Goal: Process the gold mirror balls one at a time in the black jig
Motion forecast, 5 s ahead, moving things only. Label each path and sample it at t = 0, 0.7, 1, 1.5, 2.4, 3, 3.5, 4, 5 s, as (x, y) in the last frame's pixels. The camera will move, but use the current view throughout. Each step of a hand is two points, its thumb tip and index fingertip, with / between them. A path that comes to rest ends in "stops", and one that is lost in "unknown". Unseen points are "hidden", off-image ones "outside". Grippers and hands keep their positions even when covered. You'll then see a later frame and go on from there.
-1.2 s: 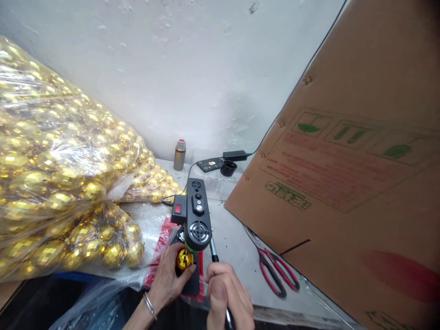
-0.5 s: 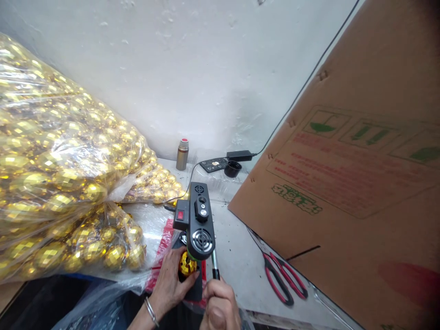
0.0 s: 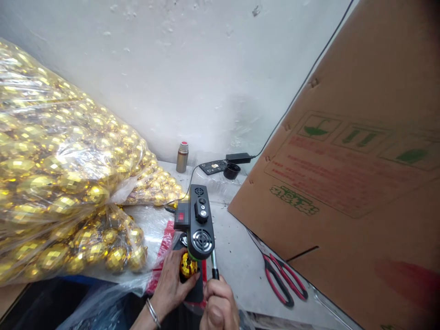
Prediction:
gold mirror ball: (188, 265) (185, 297) hidden hidden hidden hidden hidden hidden hidden
gold mirror ball: hidden hidden hidden (144, 237) (184, 271) (187, 267) (188, 268) (188, 269) (181, 287)
black-handled jig lever: (217, 293) (225, 293) (223, 299) (222, 299) (230, 296) (221, 299) (220, 299) (219, 298) (224, 300)
left hand: (193, 271)/(189, 254) (187, 300)/(181, 259) (137, 224)/(138, 231) (153, 235)/(153, 223) (190, 270)/(186, 251) (191, 273)/(189, 255) (191, 274)/(188, 256) (191, 273)/(187, 254) (177, 282)/(177, 255)
right hand: (218, 305)/(202, 310) (222, 282)/(211, 309) (219, 288)/(206, 312) (219, 289)/(208, 312) (224, 280)/(214, 302) (220, 299)/(203, 310) (220, 301)/(202, 310) (220, 303)/(203, 308) (220, 286)/(208, 304)

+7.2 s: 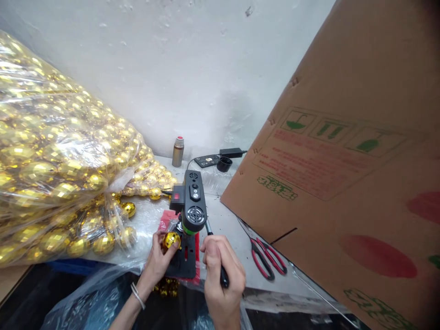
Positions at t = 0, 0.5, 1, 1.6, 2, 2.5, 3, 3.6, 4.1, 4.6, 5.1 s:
gold mirror ball: (171, 242) (181, 247) (183, 245) (183, 245) (182, 244) (182, 244) (183, 245) (191, 283) hidden hidden hidden
gold mirror ball: (128, 210) (128, 210) (128, 210) (128, 210) (128, 210) (128, 210) (128, 210) (137, 213) (147, 216) (172, 238) (160, 241)
black-handled jig lever: (217, 257) (215, 262) (210, 267) stops
left hand: (176, 240)/(167, 232) (184, 254)/(183, 236) (186, 255)/(183, 240) (186, 255)/(183, 241) (186, 253)/(183, 240) (186, 252)/(182, 240) (186, 253)/(182, 237) (129, 210)/(137, 203) (155, 215)/(152, 211) (177, 235)/(173, 232) (161, 242)/(156, 234)
right hand: (210, 245)/(202, 259) (209, 254)/(200, 269) (205, 268)/(195, 276) (207, 269)/(195, 277) (206, 269)/(196, 277) (206, 270)/(194, 276) (208, 256)/(198, 270) (204, 257)/(198, 272) (206, 258)/(198, 273) stops

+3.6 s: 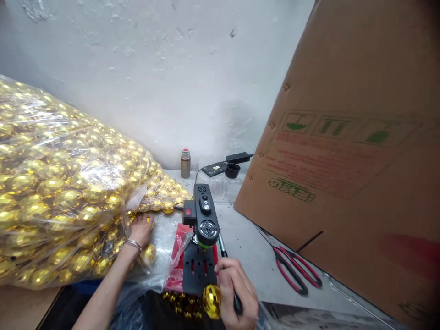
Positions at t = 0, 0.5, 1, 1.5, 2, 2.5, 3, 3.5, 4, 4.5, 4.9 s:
gold mirror ball: (155, 229) (162, 232) (189, 253) (177, 257) (176, 252) (193, 258) (200, 261) stops
black-handled jig lever: (230, 280) (231, 279) (231, 278) (232, 281) (234, 277) (235, 270) (235, 274) (230, 281) (230, 283) (230, 283) (237, 268)
left hand: (145, 227)/(152, 219) (170, 230)/(167, 226) (194, 249)/(190, 246) (178, 258)/(172, 250) (181, 251)/(177, 244) (198, 268)/(194, 249) (205, 269)/(197, 251) (204, 271)/(197, 253) (203, 272)/(198, 254) stops
right hand: (223, 272)/(218, 288) (225, 272)/(218, 289) (226, 272)/(219, 290) (227, 275)/(219, 293) (228, 267)/(220, 283) (229, 257)/(220, 275) (227, 264)/(218, 276) (227, 281)/(216, 290) (227, 283)/(217, 292) (226, 285)/(216, 294) (228, 257)/(221, 278)

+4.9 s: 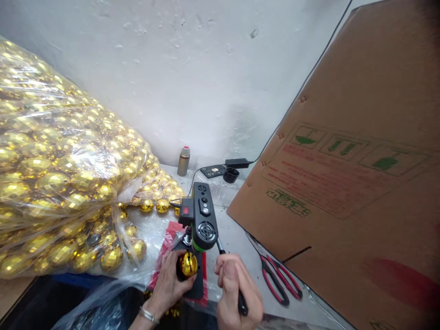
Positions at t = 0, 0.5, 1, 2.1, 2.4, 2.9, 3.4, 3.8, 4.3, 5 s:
gold mirror ball: (162, 206) (162, 206) (166, 214) (190, 264) (190, 262) (189, 264) (188, 265) (188, 267) (178, 318) hidden
black-handled jig lever: (232, 279) (228, 282) (224, 286) (228, 288) (221, 290) (220, 291) (219, 289) (216, 288) (224, 287) (226, 285)
left hand: (187, 274)/(186, 255) (161, 234)/(166, 225) (169, 220)/(170, 210) (191, 272)/(187, 254) (190, 273)/(188, 254) (189, 273)/(187, 254) (189, 273)/(187, 253) (191, 272)/(188, 251) (170, 242)/(172, 228) (173, 231)/(168, 224)

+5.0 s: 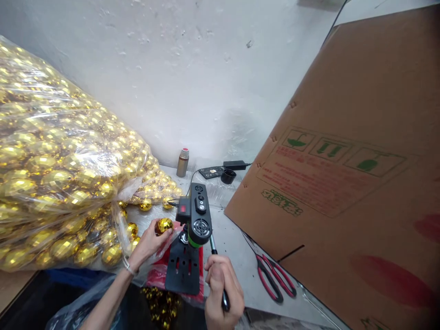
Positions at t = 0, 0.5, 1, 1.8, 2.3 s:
gold mirror ball: (164, 226) (180, 257) (185, 258) stops
left hand: (171, 228)/(166, 222) (184, 264)/(177, 247) (184, 270)/(186, 249) stops
right hand: (216, 266)/(205, 284) (219, 258)/(208, 275) (216, 267)/(205, 282) (211, 282)/(200, 289) (213, 280)/(201, 288)

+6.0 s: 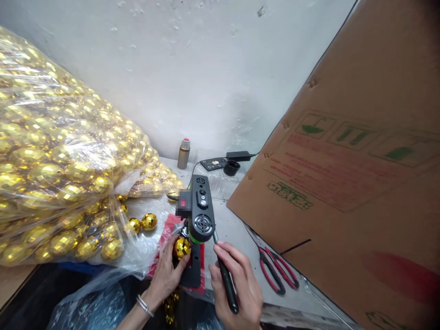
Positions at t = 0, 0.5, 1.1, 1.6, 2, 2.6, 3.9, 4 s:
gold mirror ball: (182, 248) (187, 255) (188, 256) (189, 257) (188, 257) (187, 255) hidden hidden
gold mirror ball: (149, 222) (149, 222) (149, 222) (149, 222) (149, 222) (149, 222) (171, 245) (176, 248)
black-handled jig lever: (225, 275) (225, 279) (218, 279) (218, 279) (217, 278) (208, 278) (227, 267) (226, 269)
left hand: (185, 254)/(178, 236) (190, 264)/(189, 245) (187, 266)/(189, 247) (189, 266)/(190, 247) (189, 265)/(190, 247) (189, 264)/(190, 246) (172, 239)/(171, 231) (177, 246)/(173, 235)
right hand: (215, 265)/(212, 246) (213, 266)/(206, 271) (214, 268)/(205, 280) (216, 271)/(202, 279) (215, 269)/(201, 278) (208, 274)/(198, 279) (220, 244)/(208, 262) (219, 246)/(207, 263)

